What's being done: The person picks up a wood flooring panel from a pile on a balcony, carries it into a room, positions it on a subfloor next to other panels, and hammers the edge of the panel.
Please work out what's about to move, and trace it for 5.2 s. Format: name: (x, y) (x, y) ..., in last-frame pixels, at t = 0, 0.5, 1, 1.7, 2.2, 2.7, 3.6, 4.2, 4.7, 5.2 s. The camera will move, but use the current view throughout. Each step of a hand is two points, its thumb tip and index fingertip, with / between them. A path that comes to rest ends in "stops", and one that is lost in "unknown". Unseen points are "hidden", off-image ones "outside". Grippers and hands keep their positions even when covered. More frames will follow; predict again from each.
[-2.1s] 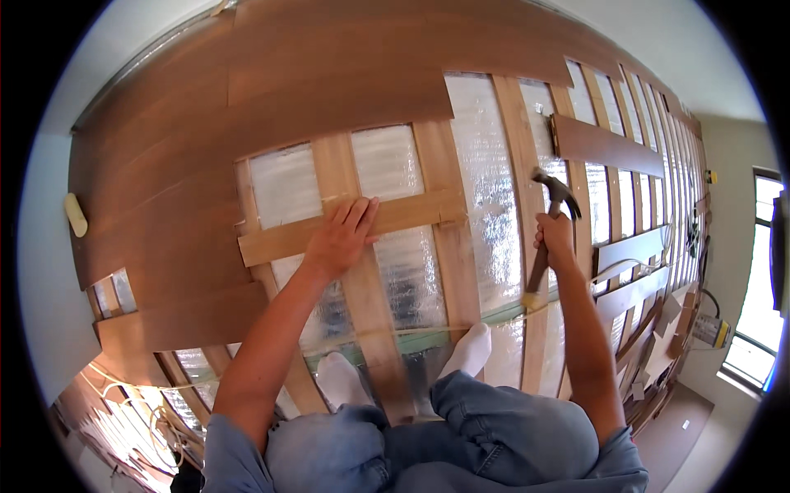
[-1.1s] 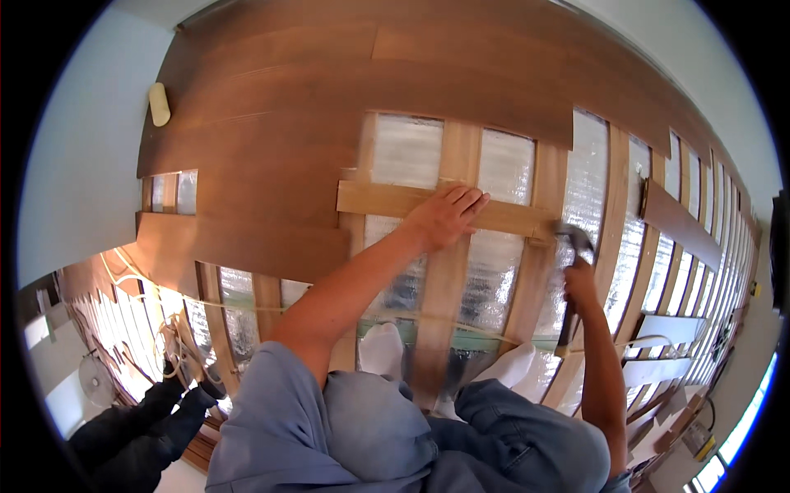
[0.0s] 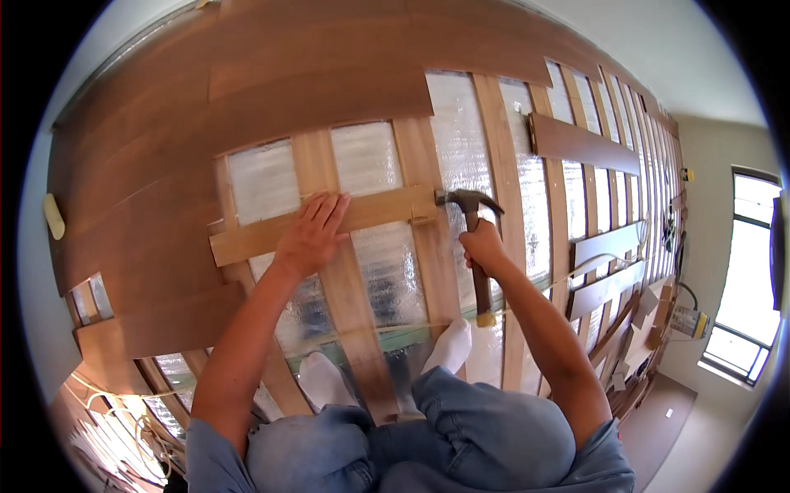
claw hammer: (474, 232) (481, 223) (501, 227) (504, 235) (475, 227) (476, 219) (481, 215) (474, 220) (473, 222) (503, 219)
light wooden tapping board: (323, 221) (320, 223) (315, 222) (310, 220) (310, 223) (309, 219) (305, 221) (307, 216) (306, 221) (309, 224)
left hand: (345, 235)/(346, 195) (341, 233)/(344, 192) (343, 238)/(344, 197) (347, 233)/(345, 194) (345, 233)/(343, 194) (344, 231)/(343, 193) (341, 233)/(337, 193) (345, 231)/(343, 193) (342, 227)/(341, 199) (318, 244)/(307, 201)
right hand: (483, 228)/(486, 228) (480, 229)/(482, 226) (492, 232)/(496, 229) (485, 225)/(492, 228) (477, 224)/(482, 226) (470, 224)/(476, 223) (474, 221)/(479, 219) (461, 223)/(469, 225) (459, 224)/(467, 223) (488, 216)/(495, 223)

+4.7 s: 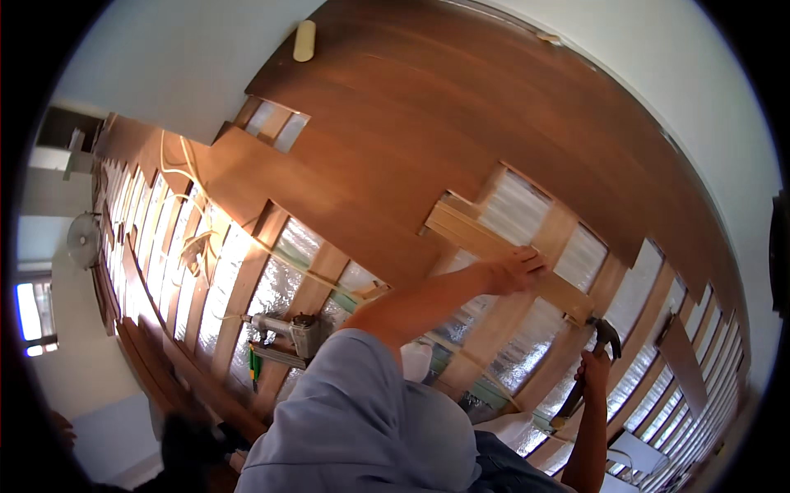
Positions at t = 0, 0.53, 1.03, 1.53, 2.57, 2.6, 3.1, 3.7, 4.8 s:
claw hammer: (594, 357) (610, 372) (620, 372) (617, 374) (596, 353) (599, 355) (572, 352) (601, 372) (601, 364)
left hand: (530, 287)/(549, 270) (507, 282)/(529, 250) (509, 280)/(528, 249) (505, 280)/(527, 248) (505, 278)/(528, 248) (505, 278)/(528, 247) (493, 268)/(515, 239) (497, 274)/(526, 243) (495, 273)/(524, 240)
right hand: (585, 351)/(589, 355) (604, 361)/(604, 370) (612, 360)/(612, 368) (614, 361)/(611, 368) (584, 353)/(589, 358) (588, 353)/(592, 358) (568, 344)/(570, 345) (599, 371)/(591, 373) (594, 365)/(593, 367)

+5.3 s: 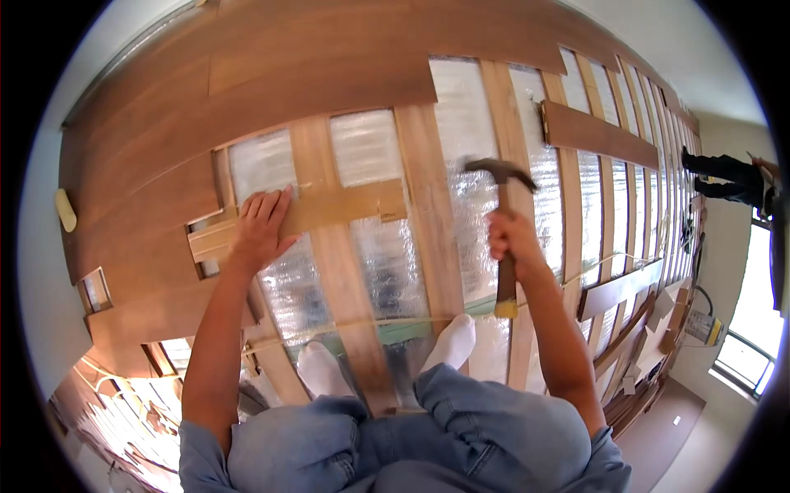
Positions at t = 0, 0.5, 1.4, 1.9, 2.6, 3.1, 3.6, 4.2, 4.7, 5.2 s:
claw hammer: (506, 214) (362, 274) (444, 231) (455, 225) (482, 222) (533, 209) (548, 222) (473, 228) (485, 213) (503, 215)
right hand: (488, 218)/(495, 225) (375, 294)/(379, 288) (452, 234)/(460, 238) (452, 237)/(463, 240) (452, 226)/(460, 229) (518, 227)/(521, 214) (514, 245)/(506, 247) (469, 245)/(475, 252) (478, 228)/(480, 239) (504, 228)/(495, 240)

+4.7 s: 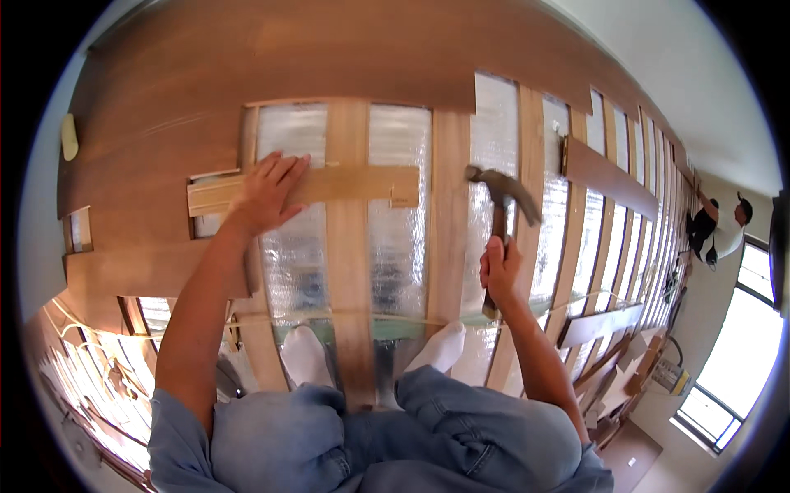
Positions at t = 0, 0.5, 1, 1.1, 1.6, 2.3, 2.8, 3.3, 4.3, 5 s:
claw hammer: (499, 228) (517, 233) (458, 228) (478, 225) (497, 222) (438, 234) (500, 246) (483, 242) (495, 250) (466, 248)
light wooden tapping board: (301, 186) (300, 186) (301, 186) (301, 187) (298, 190) (294, 193) (304, 194) (293, 201) (293, 206) (290, 209)
left hand: (300, 206)/(307, 158) (301, 205)/(307, 157) (301, 206)/(307, 158) (302, 207)/(307, 160) (301, 211)/(307, 164) (305, 208)/(309, 161) (319, 213)/(321, 171) (306, 217)/(309, 179) (302, 223)/(304, 178) (290, 227)/(293, 189)
right hand: (491, 241)/(489, 252) (516, 245)/(504, 255) (468, 229)/(470, 238) (468, 230)/(475, 237) (483, 228)/(489, 236) (426, 252)/(433, 258) (483, 256)/(487, 255) (474, 244)/(475, 236) (475, 236)/(479, 241) (450, 245)/(458, 249)

